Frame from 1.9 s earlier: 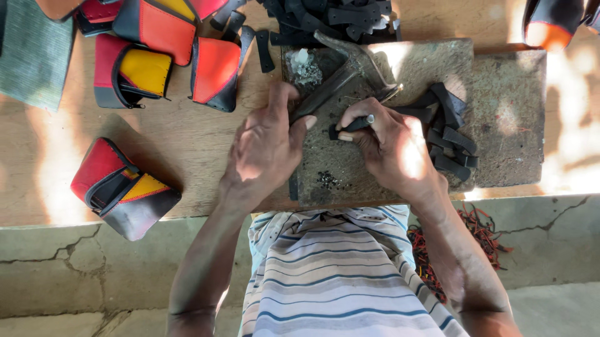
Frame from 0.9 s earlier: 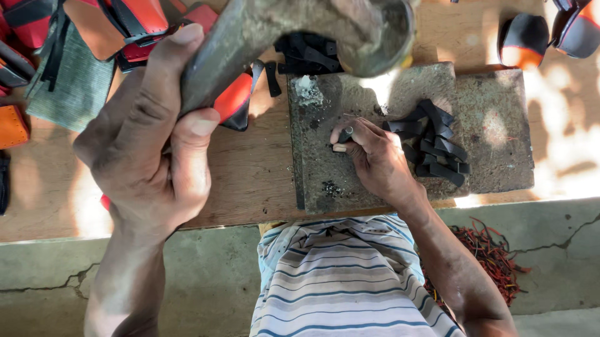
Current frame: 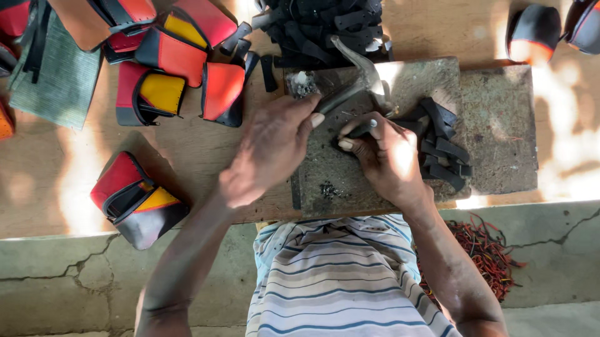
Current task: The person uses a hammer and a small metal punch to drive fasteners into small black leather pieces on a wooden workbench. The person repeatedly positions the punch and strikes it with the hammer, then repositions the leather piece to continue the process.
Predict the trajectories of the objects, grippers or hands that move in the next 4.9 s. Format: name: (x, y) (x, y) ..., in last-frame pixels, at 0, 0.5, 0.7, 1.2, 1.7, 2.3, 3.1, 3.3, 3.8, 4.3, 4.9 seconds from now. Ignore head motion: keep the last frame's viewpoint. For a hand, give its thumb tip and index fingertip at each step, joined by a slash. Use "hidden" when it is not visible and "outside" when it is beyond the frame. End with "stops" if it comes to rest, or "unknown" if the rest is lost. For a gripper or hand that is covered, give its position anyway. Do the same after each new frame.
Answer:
metal claw hammer: (341, 96) (323, 97) (323, 97) (323, 97) (323, 97) (323, 97) (323, 97) (323, 97) (325, 96) (322, 92) (295, 88)
small metal punch: (361, 129) (364, 132) (394, 119) (396, 117) (363, 129) (360, 128) (359, 130) (360, 129) (354, 134) stops
left hand: (307, 116)/(318, 97) (332, 157)/(329, 137) (337, 152)/(337, 139) (336, 162)/(332, 106) (329, 157)/(319, 96) (271, 135)/(254, 95) (295, 132)/(277, 93) (295, 129)/(277, 90) (303, 126)/(286, 93) (304, 117)/(284, 94) (267, 122)/(258, 106)
right hand: (348, 141)/(348, 131) (348, 135)/(353, 125) (368, 123)/(370, 119) (378, 126)/(388, 116) (348, 137)/(352, 125) (343, 136)/(349, 126) (351, 139)/(348, 128) (353, 138)/(349, 126) (358, 146)/(343, 131) (347, 137)/(344, 127) (360, 144)/(347, 128)

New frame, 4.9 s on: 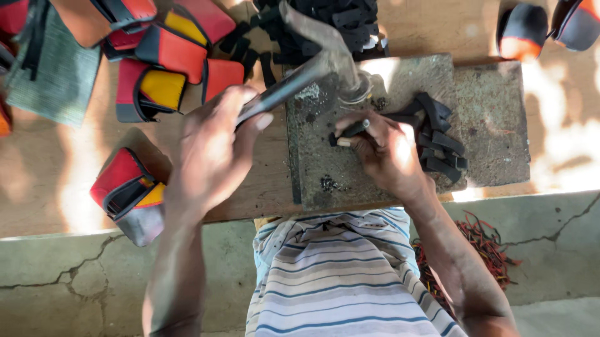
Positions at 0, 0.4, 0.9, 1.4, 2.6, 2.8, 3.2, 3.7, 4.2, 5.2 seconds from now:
metal claw hammer: (292, 84) (299, 134) (283, 94) (302, 93) (302, 103) stops
small metal punch: (354, 129) (352, 131) (348, 133) (347, 132) (382, 159) (377, 161) (383, 162) (388, 164) (386, 165) (416, 137)
small black leather strip: (335, 139) (332, 142) hidden hidden (345, 136) (351, 136) hidden hidden hidden hidden
left hand: (265, 118)/(256, 103) (251, 172)/(263, 121) (228, 133)/(256, 100) (241, 128)/(252, 87) (334, 146)/(330, 132) (334, 141)/(337, 126) (369, 69)/(369, 51) (386, 134)/(390, 115) (370, 61)/(355, 56) (341, 149)/(342, 94)
right hand: (358, 139)/(345, 124) (352, 143)/(341, 129) (357, 147)/(344, 135) (352, 143)/(340, 132) (359, 162)/(372, 150) (358, 163)/(365, 154) (358, 165)/(370, 154) (362, 166)/(375, 154) (361, 167)/(374, 156) (391, 136)/(401, 130)

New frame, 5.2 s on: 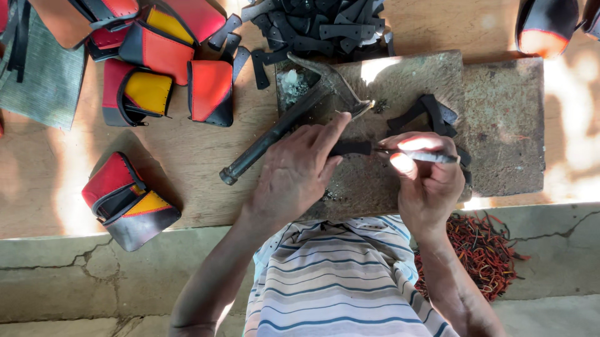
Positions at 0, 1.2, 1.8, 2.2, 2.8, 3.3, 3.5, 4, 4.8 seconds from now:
metal claw hammer: (300, 111) (300, 111) (300, 111) (300, 111) (300, 111) (301, 110) (292, 106) (290, 132) (306, 123)
small metal punch: (420, 155) (366, 144) (357, 143) (358, 141) (355, 141) (348, 142) (348, 144) stops
small black leather strip: (352, 148) (331, 154) (328, 154) (329, 153) (329, 153) (327, 152) (329, 154) hidden hidden
left hand: (341, 162)/(343, 108) (299, 152)/(289, 110) (295, 150)/(288, 112) (295, 150)/(289, 113) (283, 141)/(277, 110) (285, 138)/(271, 128) (274, 131)/(264, 130) (252, 161)/(260, 114) (237, 173)/(260, 126)
right hand: (394, 153)/(405, 147) (349, 151)/(350, 141) (340, 150)/(341, 142) (346, 149)/(343, 140) (349, 151)/(340, 140) (341, 152)/(335, 144) (351, 154)/(336, 145) (344, 152)/(333, 144) (347, 151)/(333, 135)

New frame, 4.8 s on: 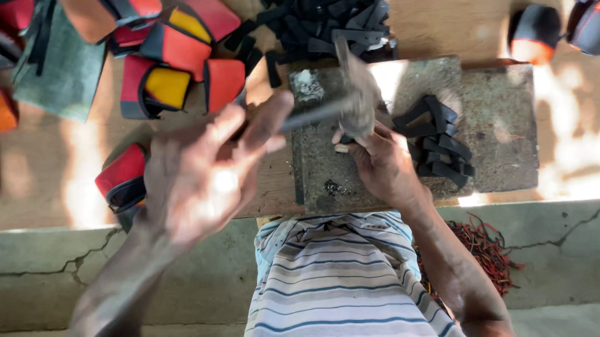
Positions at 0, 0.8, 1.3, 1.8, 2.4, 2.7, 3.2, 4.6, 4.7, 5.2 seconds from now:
metal claw hammer: (314, 113) (327, 95) stops
small metal punch: (347, 139) (401, 126) (403, 129) (389, 130) (364, 132) (363, 131) stops
small black leather strip: hidden (351, 149) (340, 146) (341, 140) (332, 144) stops
left hand: (250, 159)/(273, 113) (341, 159)/(344, 137) (345, 160)/(340, 107) (338, 154)/(333, 100) (318, 152)/(302, 115) (327, 156)/(311, 116) (329, 156)/(316, 102) (282, 141)/(267, 99) (278, 140)/(265, 100) (272, 139)/(261, 103)
right hand: (350, 145)/(337, 128) (380, 130)/(384, 122) (382, 128)/(392, 118) (367, 137)/(380, 124) (343, 141)/(351, 131) (342, 140)/(347, 131) (342, 140)/(348, 130) (355, 144)/(345, 131) (343, 145)/(344, 132) (341, 142)/(348, 132)

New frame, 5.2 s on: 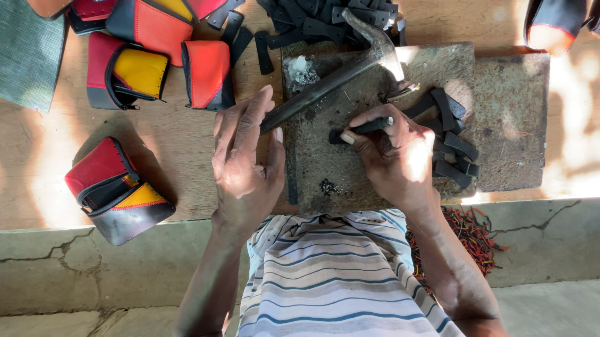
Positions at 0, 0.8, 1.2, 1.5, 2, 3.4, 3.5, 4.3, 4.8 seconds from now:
metal claw hammer: (335, 80) (343, 77) (338, 82) (313, 83) (318, 122) (323, 93) stops
small metal punch: (371, 126) (366, 126) (367, 135) (363, 137) hidden (402, 131) (427, 138) (401, 176) (391, 189)
small black leather strip: (337, 137) (340, 134) (343, 138) (345, 141) hidden (356, 138) (359, 136) hidden hidden
small black leather strip: hidden hidden hidden hidden hidden hidden hidden (429, 125) (402, 131)
left hand: (275, 130)/(265, 89) (319, 104)/(291, 77) (311, 125)/(301, 114) (285, 125)/(278, 107) (272, 152)/(287, 93) (325, 132)/(329, 102) (341, 151)/(345, 118) (356, 49)/(384, 30) (412, 124)/(428, 112)
right hand: (350, 135)/(360, 124) (351, 131)/(355, 123) (359, 140)/(355, 131) (357, 145)/(353, 134) (353, 138)/(348, 121) (388, 130)/(386, 120) (403, 137)/(411, 129) (370, 171)/(381, 163) (363, 183)/(374, 172)

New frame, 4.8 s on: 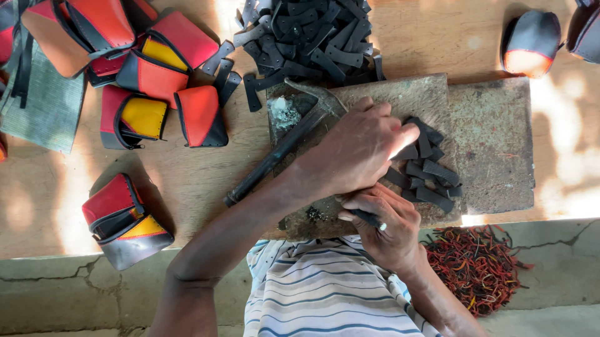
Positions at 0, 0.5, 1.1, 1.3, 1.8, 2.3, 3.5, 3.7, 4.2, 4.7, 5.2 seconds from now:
metal claw hammer: (300, 131) (300, 131) (300, 131) (300, 131) (300, 131) (300, 131) (290, 135) (246, 141) (255, 177) (184, 154) (281, 181)
small metal punch: (367, 217) (404, 195) (355, 163) (353, 159) (346, 161) (344, 161) (337, 161) (336, 163) (335, 165) (335, 165) hidden
small black leather strip: (371, 162) (346, 170) (321, 175) (319, 173) (315, 171) (314, 172) (315, 174) (315, 174) hidden hidden hidden
left hand: (388, 152)/(401, 140) (334, 180)/(341, 156) (319, 184)/(317, 135) (308, 180)/(309, 138) (245, 168)/(236, 135) (252, 160)/(244, 136) (280, 153)/(272, 155) (240, 159)/(229, 147) (206, 181)/(218, 148) (197, 179)/(196, 151) (208, 200)/(260, 163)
right hand: (341, 213)/(349, 202) (380, 192)/(385, 180) (344, 168)/(339, 161) (348, 167)/(337, 156) (326, 168)/(330, 159) (332, 167)/(327, 162) (337, 172)/(325, 164) (342, 174)/(323, 166) (338, 172)/(323, 154) (346, 175)/(328, 170) (342, 172)/(326, 164)

